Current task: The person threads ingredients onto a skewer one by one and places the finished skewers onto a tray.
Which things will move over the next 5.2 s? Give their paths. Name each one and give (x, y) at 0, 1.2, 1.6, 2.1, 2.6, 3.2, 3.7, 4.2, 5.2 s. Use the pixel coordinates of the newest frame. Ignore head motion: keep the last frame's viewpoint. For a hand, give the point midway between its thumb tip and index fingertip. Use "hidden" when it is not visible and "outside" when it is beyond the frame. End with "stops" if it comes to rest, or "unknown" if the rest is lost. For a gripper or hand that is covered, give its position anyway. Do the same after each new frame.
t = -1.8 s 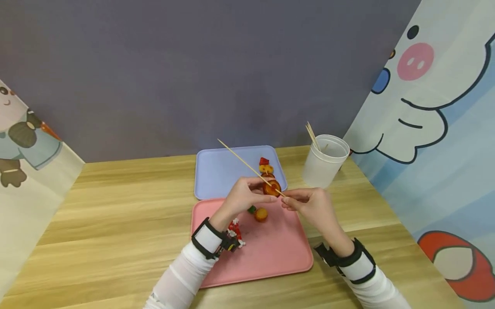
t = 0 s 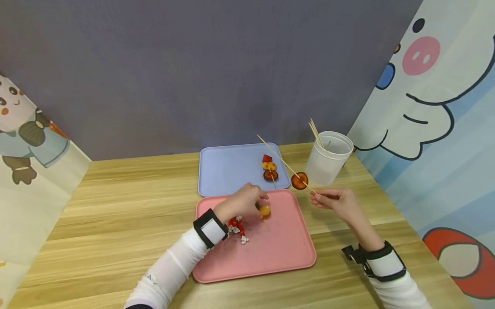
wooden skewer: (287, 166) (299, 172) (298, 172) (298, 172) (296, 172) (289, 167) (280, 159) (275, 158) (267, 172)
round brown mushroom piece: (299, 180) (311, 186) (311, 187) (311, 186) (308, 186) (302, 180) (294, 173) (290, 172) (285, 185)
orange cylindrical food piece: (265, 211) (265, 210) (265, 210) (265, 211) (264, 207) (250, 190) (241, 171) (234, 158) (218, 148)
left hand: (268, 210) (268, 216) (268, 215) (269, 216) (267, 210) (254, 193) (244, 173) (235, 156) (213, 144)
right hand: (316, 196) (330, 201) (330, 201) (330, 201) (327, 200) (321, 194) (312, 187) (310, 185) (308, 198)

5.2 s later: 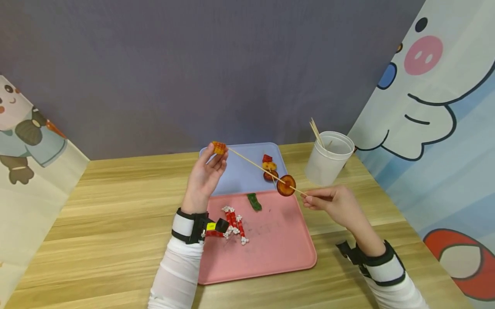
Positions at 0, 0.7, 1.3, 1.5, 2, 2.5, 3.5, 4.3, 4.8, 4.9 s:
orange cylindrical food piece: (219, 149) (220, 149) (227, 151) (227, 151) (233, 155) (239, 158) (254, 168) (264, 175) (267, 178) (268, 177)
left hand: (214, 144) (215, 145) (223, 149) (224, 149) (231, 153) (236, 157) (253, 166) (263, 173) (267, 175) (268, 176)

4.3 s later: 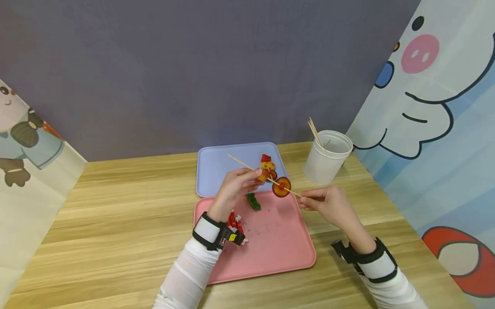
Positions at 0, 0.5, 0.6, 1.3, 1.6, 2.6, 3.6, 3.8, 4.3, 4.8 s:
wooden skewer: (266, 177) (266, 177) (266, 177) (265, 177) (266, 177) (292, 181) (296, 181) (295, 180) (294, 179) (291, 178)
round brown mushroom piece: (282, 187) (281, 187) (282, 187) (280, 187) (280, 189) (299, 190) (303, 190) (302, 190) (301, 187) (297, 187)
orange cylindrical food piece: (262, 175) (266, 177) (266, 177) (265, 177) (266, 177) (288, 176) (291, 177) (291, 176) (289, 174) (287, 172)
left hand: (261, 173) (266, 175) (266, 175) (265, 174) (266, 175) (255, 194) (256, 200) (255, 201) (254, 202) (250, 195)
right hand: (303, 200) (303, 201) (303, 201) (302, 200) (301, 203) (318, 206) (321, 205) (321, 204) (319, 203) (315, 202)

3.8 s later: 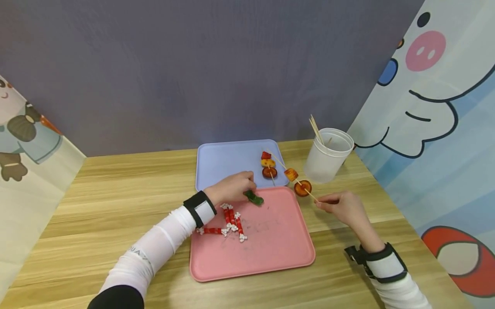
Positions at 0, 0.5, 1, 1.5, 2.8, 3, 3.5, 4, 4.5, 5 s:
wooden skewer: (295, 179) (294, 177) (291, 176) (279, 170) (263, 181) stops
round brown mushroom piece: (302, 188) (301, 186) (297, 185) (289, 183) (282, 197) stops
orange cylindrical food piece: (291, 174) (289, 172) (287, 170) (277, 168) (264, 183) stops
green pepper piece: (254, 197) (253, 198) (249, 190) (238, 169) (220, 150) (221, 150) (222, 150) (222, 151) (226, 153) (227, 154)
left hand: (254, 199) (254, 200) (249, 193) (238, 172) (221, 154) (222, 155) (223, 156) (223, 156) (227, 159) (229, 160)
right hand: (321, 203) (319, 201) (315, 201) (308, 198) (304, 213) stops

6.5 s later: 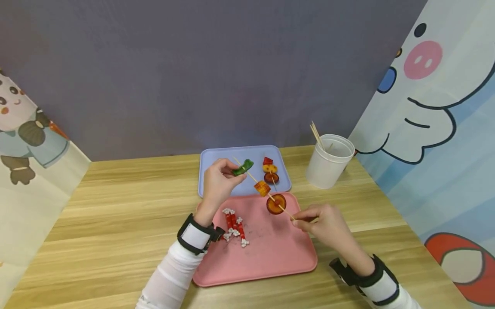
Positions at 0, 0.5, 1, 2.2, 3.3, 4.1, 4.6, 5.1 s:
wooden skewer: (262, 187) (262, 188) (260, 186) (256, 175) stops
round brown mushroom piece: (276, 203) (275, 205) (266, 202) (257, 181) stops
orange cylindrical food piece: (262, 188) (262, 188) (259, 183) (255, 168) stops
green pepper piece: (244, 167) (249, 170) (249, 166) (252, 155) (252, 159) stops
left hand: (246, 175) (250, 177) (249, 168) (181, 184) (178, 185) (185, 183) (204, 174) (216, 170)
right hand: (296, 223) (294, 225) (279, 224) (262, 197) (261, 196) (263, 193) (308, 161) (333, 151)

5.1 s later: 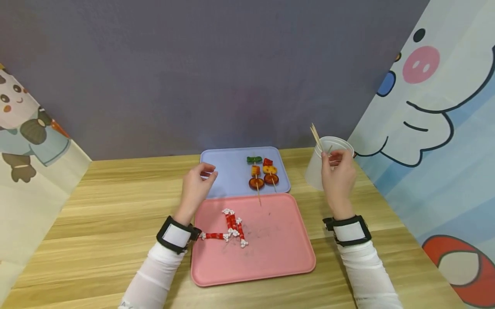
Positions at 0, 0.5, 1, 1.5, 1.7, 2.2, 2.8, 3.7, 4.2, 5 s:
wooden skewer: (329, 149) (327, 149) (330, 149) (340, 148) (346, 148) (363, 152) (311, 159) (282, 174) (267, 164) (260, 168)
left hand: (216, 170) (216, 171) (214, 171) (221, 167) (227, 165) (244, 161) (268, 169) (279, 181) (271, 173) (264, 166)
right hand: (333, 153) (332, 145) (339, 143) (359, 135) (369, 136) (389, 143) (339, 145) (298, 159) (292, 167) (289, 198)

